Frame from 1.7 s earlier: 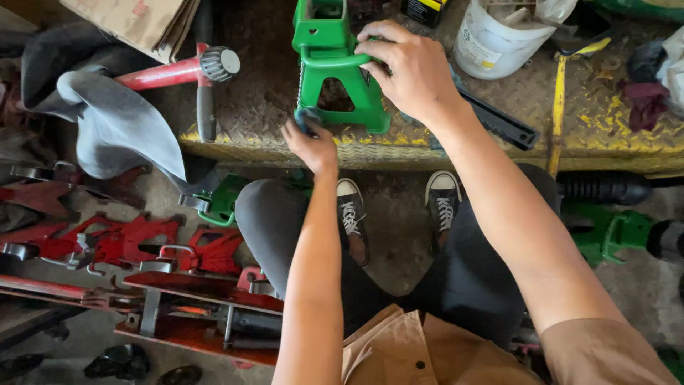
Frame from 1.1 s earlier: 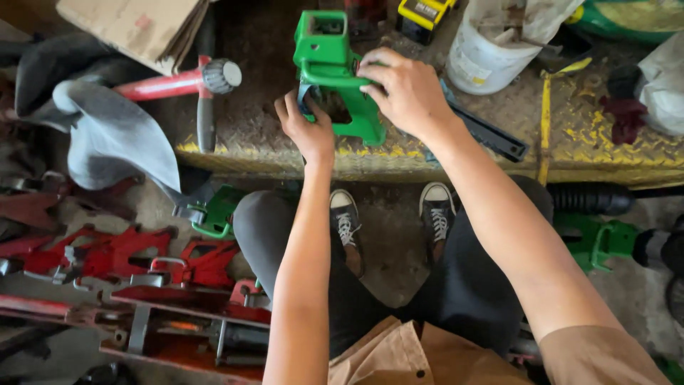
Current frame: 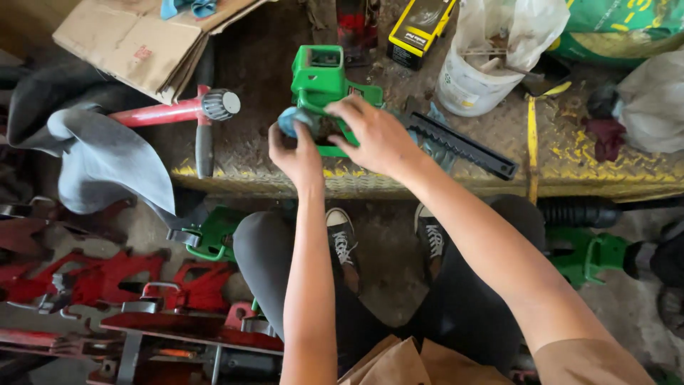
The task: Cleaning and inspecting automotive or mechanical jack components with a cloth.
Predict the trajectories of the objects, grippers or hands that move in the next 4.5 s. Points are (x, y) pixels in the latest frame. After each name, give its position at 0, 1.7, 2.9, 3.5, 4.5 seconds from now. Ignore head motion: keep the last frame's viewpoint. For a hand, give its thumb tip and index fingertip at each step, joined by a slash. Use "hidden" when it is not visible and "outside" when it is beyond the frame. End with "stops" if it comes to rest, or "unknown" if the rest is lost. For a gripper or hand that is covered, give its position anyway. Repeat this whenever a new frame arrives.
bright green jack stand base: (326, 96) (338, 109) (338, 109) (342, 121) (350, 91)
small blue wiping cloth: (294, 121) (366, 98) (362, 92) (360, 73) (400, 75)
right hand: (333, 144)/(331, 112) (371, 113)/(379, 102) (359, 108)/(367, 97) (360, 92)/(360, 81) (390, 82)/(398, 74)

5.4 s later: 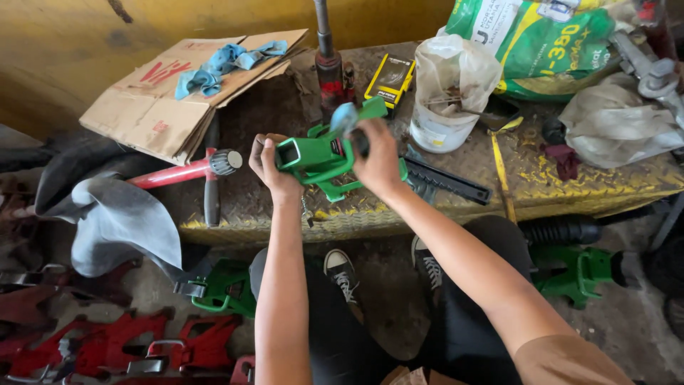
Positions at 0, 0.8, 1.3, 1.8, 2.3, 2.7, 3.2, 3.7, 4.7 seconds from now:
bright green jack stand base: (326, 155) (335, 158) (339, 161) (337, 157) (333, 160) (327, 150) (336, 153) (341, 144) (326, 144)
small blue wiping cloth: (345, 120) (361, 103) (349, 116) (351, 114) (317, 126) (309, 140) (376, 132) (428, 176) (465, 132)
black toothed ratchet bar with saddle: (444, 180) (444, 180) (444, 180) (444, 180) (444, 180) (444, 180) (444, 180) (413, 166) (441, 106)
left hand: (269, 140)/(276, 150) (266, 146)/(277, 153) (271, 137)/(281, 142) (266, 139)/(280, 146) (280, 142)/(290, 152) (302, 143)/(302, 158) (328, 140)/(310, 133) (347, 122)/(310, 98) (337, 139)/(306, 118)
right hand: (348, 140)/(354, 131) (375, 130)/(370, 120) (378, 130)/(368, 118) (372, 136)/(360, 117) (340, 143)/(330, 132) (348, 145)/(331, 138) (399, 132)/(392, 127) (423, 177)/(432, 159) (440, 135)/(455, 114)

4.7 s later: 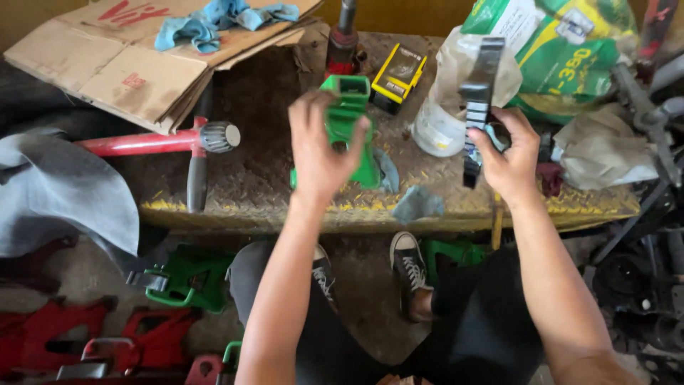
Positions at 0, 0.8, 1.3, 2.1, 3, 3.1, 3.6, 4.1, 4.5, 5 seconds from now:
bright green jack stand base: (347, 128) (327, 132) (332, 135) (330, 136) (324, 138) (322, 137) (318, 137) (315, 140) (310, 149) (311, 146)
small blue wiping cloth: (489, 137) (503, 124) (411, 6) outside (373, 97) (369, 102) (372, 103) (388, 71) (312, 84) hidden
black toothed ratchet bar with saddle: (479, 107) (512, 96) (351, 22) (341, 32) (345, 57) (337, 67) (342, 80) (324, 90) hidden hidden
left hand: (367, 125)/(337, 96) (401, 157)/(376, 139) (362, 135)/(357, 132) (360, 129)/(369, 128) (362, 125)/(366, 119) (362, 125)/(366, 119) (362, 122)/(364, 111) (355, 121)/(359, 115) (349, 118)/(363, 119) (355, 118)/(371, 111)
right hand: (465, 136)/(482, 117) (516, 102)/(514, 71) outside outside (353, 82)/(349, 45) (351, 88)/(345, 48) (355, 92)/(359, 72) (360, 97)/(359, 54) (302, 97)/(300, 75) (315, 84)/(300, 87)

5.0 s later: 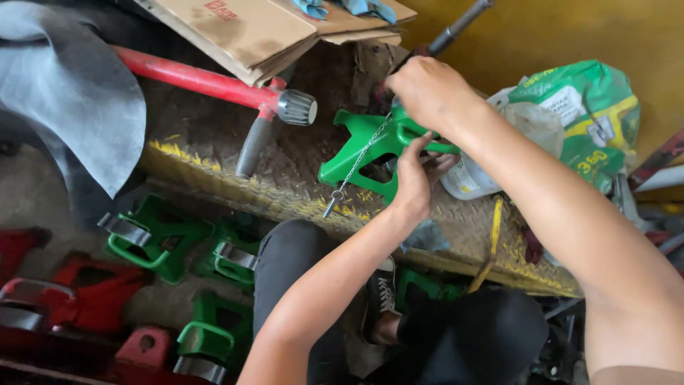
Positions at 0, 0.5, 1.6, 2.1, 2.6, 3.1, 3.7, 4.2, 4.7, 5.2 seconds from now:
bright green jack stand base: (372, 150) (368, 152) (388, 164) (411, 144) (619, 258) outside outside outside outside (490, 378)
black toothed ratchet bar with saddle: hidden hidden (433, 118) (499, 161) outside outside outside outside outside outside
left hand: (423, 140)/(436, 139) (417, 147)/(428, 145) (436, 139)/(412, 112) (508, 182)/(497, 137) outside outside outside outside outside outside
right hand: (411, 96)/(392, 93) (399, 102)/(399, 103) (387, 180)/(420, 138) (456, 155)/(468, 149) outside outside outside outside outside outside

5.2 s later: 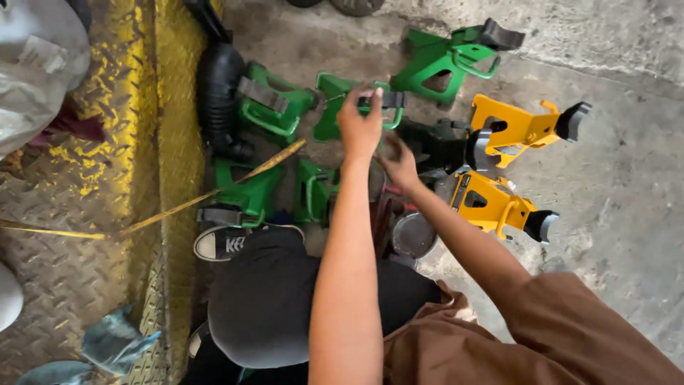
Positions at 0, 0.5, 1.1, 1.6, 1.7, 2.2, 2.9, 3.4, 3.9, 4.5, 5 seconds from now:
bright green jack stand base: (342, 107) (251, 276) stops
black toothed ratchet bar with saddle: (383, 101) (371, 76) stops
dark green jack stand base: (436, 148) (456, 150) (472, 121) (448, 229) (423, 260) outside outside outside outside outside outside
dark ratchet bar with gray saddle: (481, 150) (494, 151) (536, 106) (540, 210) (493, 234) outside outside outside outside outside outside
left hand: (380, 92)/(371, 87) (370, 112)/(365, 111) (366, 120)/(361, 119) (422, 206)/(373, 135) (430, 292)/(349, 188) outside outside outside outside outside outside
right hand: (378, 154)/(390, 140) (449, 153)/(481, 156) (482, 117)/(495, 117) (480, 182)/(493, 161) (454, 194)/(458, 174) outside outside outside (286, 226)/(281, 218) (303, 208)/(285, 207) outside

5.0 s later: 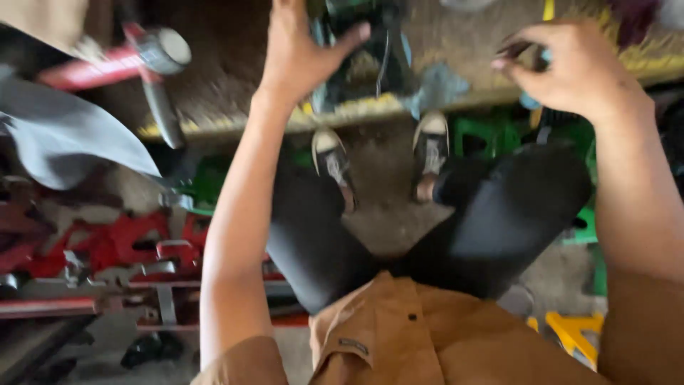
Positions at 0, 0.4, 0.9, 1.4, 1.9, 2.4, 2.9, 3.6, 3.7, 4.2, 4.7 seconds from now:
small blue wiping cloth: (538, 80) (473, 67) (385, 49) (404, 52) (416, 10) outside outside (465, 17) (490, 25) (451, 27) (421, 29)
dark green jack stand base: (358, 59) (330, 46) (332, 47) (349, 57) (338, 47) (333, 50) (353, 43) (344, 41) (351, 37) stops
dark ratchet bar with gray saddle: outside outside outside outside outside outside outside outside outside (514, 133) (383, 96)
left hand: (355, 29)/outside (344, 17)/outside (339, 35)/outside (344, 10)/outside (330, 15)/outside (325, 30)/outside (339, 35)/outside (340, 40)/outside (346, 29)/outside (443, 194)/(461, 153) (359, 42)/(400, 111)
right hand: (498, 66)/(504, 48) (333, 27)/outside (346, 24)/outside outside outside outside outside outside outside (555, 16)/(463, 86) (446, 40)/outside

